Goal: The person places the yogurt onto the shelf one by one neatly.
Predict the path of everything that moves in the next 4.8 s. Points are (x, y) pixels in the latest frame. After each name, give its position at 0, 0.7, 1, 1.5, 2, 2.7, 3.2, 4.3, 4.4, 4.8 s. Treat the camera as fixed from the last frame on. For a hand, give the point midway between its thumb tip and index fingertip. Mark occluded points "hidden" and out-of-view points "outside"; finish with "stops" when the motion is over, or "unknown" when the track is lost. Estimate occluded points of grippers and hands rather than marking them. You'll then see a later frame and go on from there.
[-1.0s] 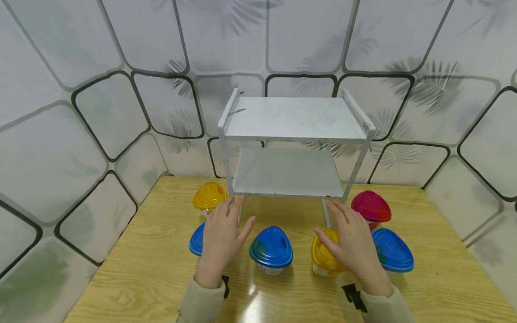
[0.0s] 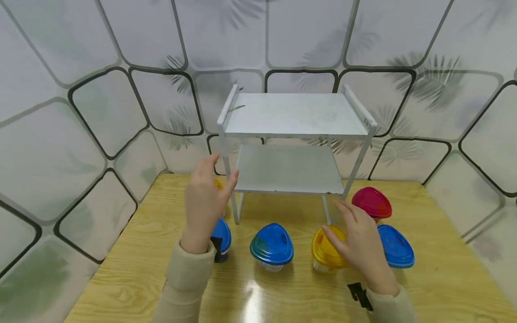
blue-lidded yogurt cup: (393, 248) (393, 248) (393, 248) (393, 248) (393, 248) (393, 248) (393, 248) (377, 233) stops
left hand: (229, 164) (224, 145) (226, 146) stops
right hand: (328, 217) (343, 214) (357, 214) (378, 220) (378, 226) (376, 231) (375, 232) (371, 233) (371, 233) (373, 229)

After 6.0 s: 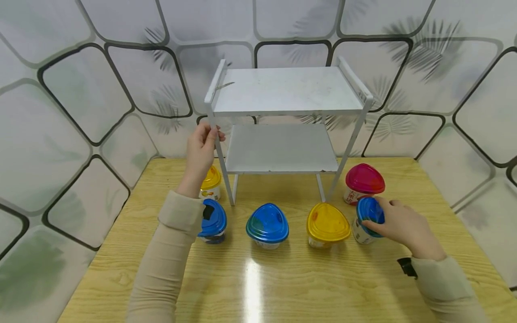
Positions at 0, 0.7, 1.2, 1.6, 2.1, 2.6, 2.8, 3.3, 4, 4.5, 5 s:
right hand: (367, 211) (364, 212) (365, 214) (363, 213) (362, 205) (364, 206) (363, 206) (360, 206) (361, 210) (360, 208) (363, 200)

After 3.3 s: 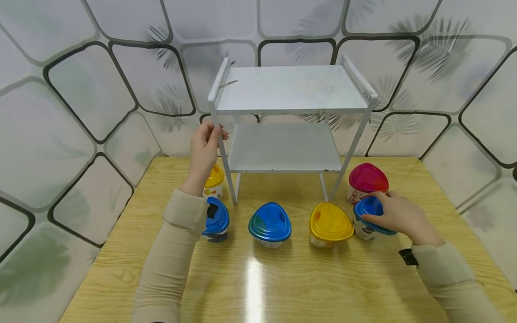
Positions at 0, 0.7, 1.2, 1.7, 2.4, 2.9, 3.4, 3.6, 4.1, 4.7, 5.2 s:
right hand: (364, 207) (365, 210) (363, 209) (366, 200) (367, 204) (366, 207) (366, 208) (368, 209) (368, 197) (368, 201) (367, 203)

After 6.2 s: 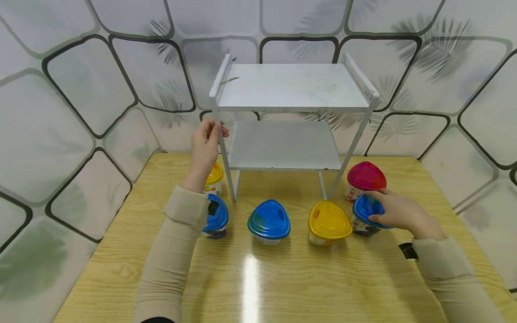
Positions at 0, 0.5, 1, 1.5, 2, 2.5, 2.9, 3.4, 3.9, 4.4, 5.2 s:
blue-lidded yogurt cup: (372, 215) (373, 214) (373, 213) (374, 213) (373, 213) (373, 214) (373, 213) (374, 213) (373, 211) (376, 207) (380, 197)
right hand: (363, 206) (367, 205) (379, 203) (382, 206) (378, 209) (373, 216) (371, 215) (372, 215) (373, 214) (374, 209) (376, 199)

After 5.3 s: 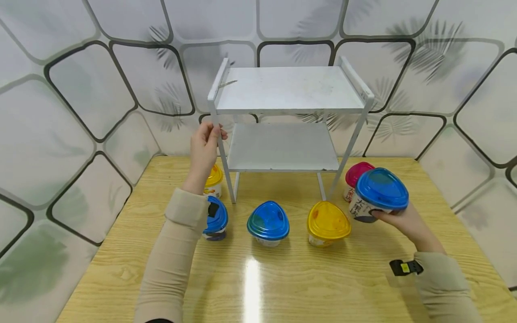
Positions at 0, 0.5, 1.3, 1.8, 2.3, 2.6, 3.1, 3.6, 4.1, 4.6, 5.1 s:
blue-lidded yogurt cup: (378, 196) (379, 191) (373, 184) (368, 174) (362, 162) (360, 153) (362, 133) (360, 115) (355, 104) (344, 89) (335, 75)
right hand: (373, 197) (373, 194) (366, 188) (362, 177) (355, 163) (353, 154) (353, 134) (352, 116) (348, 105) (337, 91) (330, 75)

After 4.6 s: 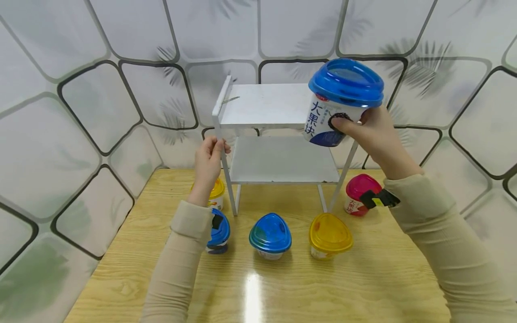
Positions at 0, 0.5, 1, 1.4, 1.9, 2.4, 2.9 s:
blue-lidded yogurt cup: (341, 103) (332, 91) (320, 81) (306, 83) (280, 82) (254, 81) (240, 85)
right hand: (335, 105) (327, 91) (317, 81) (303, 83) (279, 84) (254, 86) (241, 90)

